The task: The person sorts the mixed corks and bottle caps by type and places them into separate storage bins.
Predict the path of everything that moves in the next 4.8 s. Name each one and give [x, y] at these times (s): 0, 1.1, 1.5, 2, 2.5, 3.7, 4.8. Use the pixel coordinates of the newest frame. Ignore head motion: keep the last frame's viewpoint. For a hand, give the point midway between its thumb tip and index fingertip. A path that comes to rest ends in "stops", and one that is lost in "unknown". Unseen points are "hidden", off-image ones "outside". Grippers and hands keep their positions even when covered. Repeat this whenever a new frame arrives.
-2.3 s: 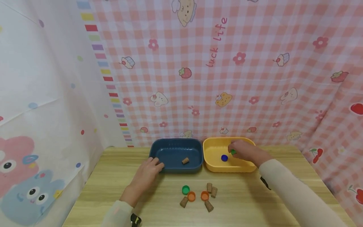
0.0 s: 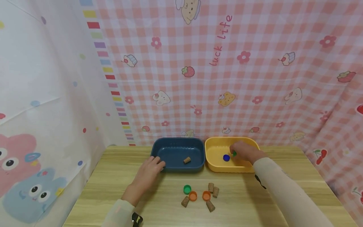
right hand: [229, 155] [230, 154] [231, 155] [232, 158] [230, 164] [218, 182] [212, 191]

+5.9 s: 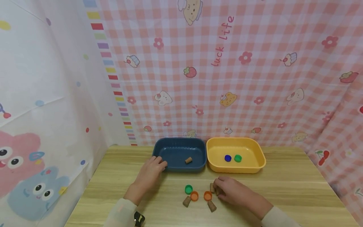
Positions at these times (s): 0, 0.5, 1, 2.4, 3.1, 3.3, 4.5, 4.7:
brown cork: [218, 192] [219, 191] [218, 184] [205, 163] [201, 158] [200, 158] [195, 156] [195, 157]
right hand: [214, 190] [214, 188] [214, 183] [201, 163] [196, 160] [196, 160] [192, 156] [192, 156]

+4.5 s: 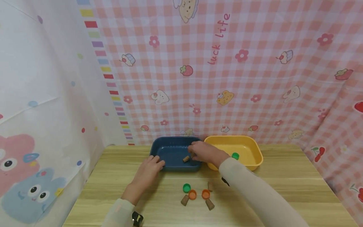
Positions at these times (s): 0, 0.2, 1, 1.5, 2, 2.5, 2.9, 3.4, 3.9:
right hand: [190, 155] [190, 155] [189, 155] [191, 155] [193, 156] [196, 158] [198, 162] [201, 167] [205, 175]

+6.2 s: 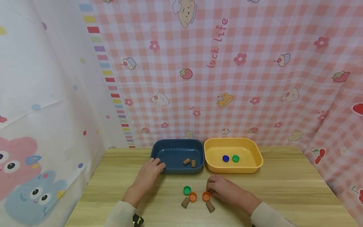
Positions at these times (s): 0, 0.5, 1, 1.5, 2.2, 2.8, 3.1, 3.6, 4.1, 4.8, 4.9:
brown cork: [210, 189] [210, 189] [210, 189] [210, 188] [209, 177] [203, 169] [201, 165] [197, 162] [193, 159] [192, 157] [192, 157]
right hand: [207, 190] [207, 190] [207, 190] [207, 187] [206, 177] [200, 167] [196, 164] [194, 161] [189, 160] [189, 158] [189, 157]

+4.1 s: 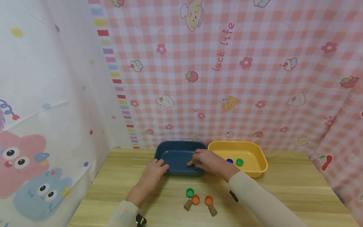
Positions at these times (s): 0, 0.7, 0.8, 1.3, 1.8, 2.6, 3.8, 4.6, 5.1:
brown cork: [197, 161] [195, 159] [195, 159] [196, 159] [195, 160] [195, 154] stops
right hand: [192, 162] [192, 160] [193, 159] [192, 157] [191, 158] [193, 157] [198, 168] [202, 184] [204, 194]

